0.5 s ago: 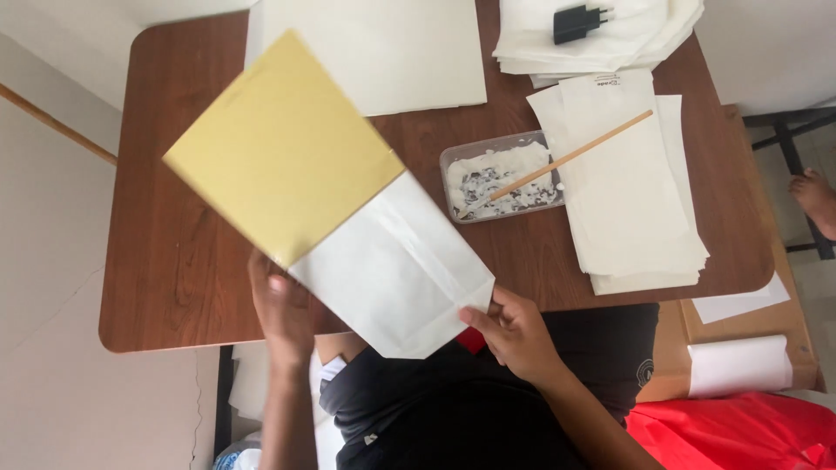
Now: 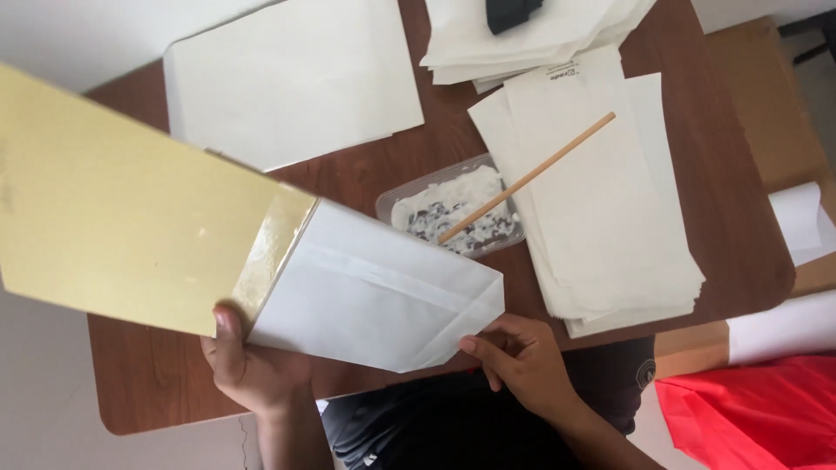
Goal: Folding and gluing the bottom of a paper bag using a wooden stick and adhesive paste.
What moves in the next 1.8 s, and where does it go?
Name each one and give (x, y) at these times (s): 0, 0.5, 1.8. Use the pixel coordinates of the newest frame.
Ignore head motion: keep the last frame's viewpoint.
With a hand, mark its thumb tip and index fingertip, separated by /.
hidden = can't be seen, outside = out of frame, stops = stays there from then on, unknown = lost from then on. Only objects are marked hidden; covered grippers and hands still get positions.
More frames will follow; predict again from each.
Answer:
yellow cardboard template: (229, 242) (296, 271) hidden
white folded paper bag: (376, 294) (452, 329) outside
left hand: (225, 314)/(233, 311) (278, 314)/(240, 273) unknown
right hand: (463, 344)/(466, 348) (527, 363)/(536, 372) outside

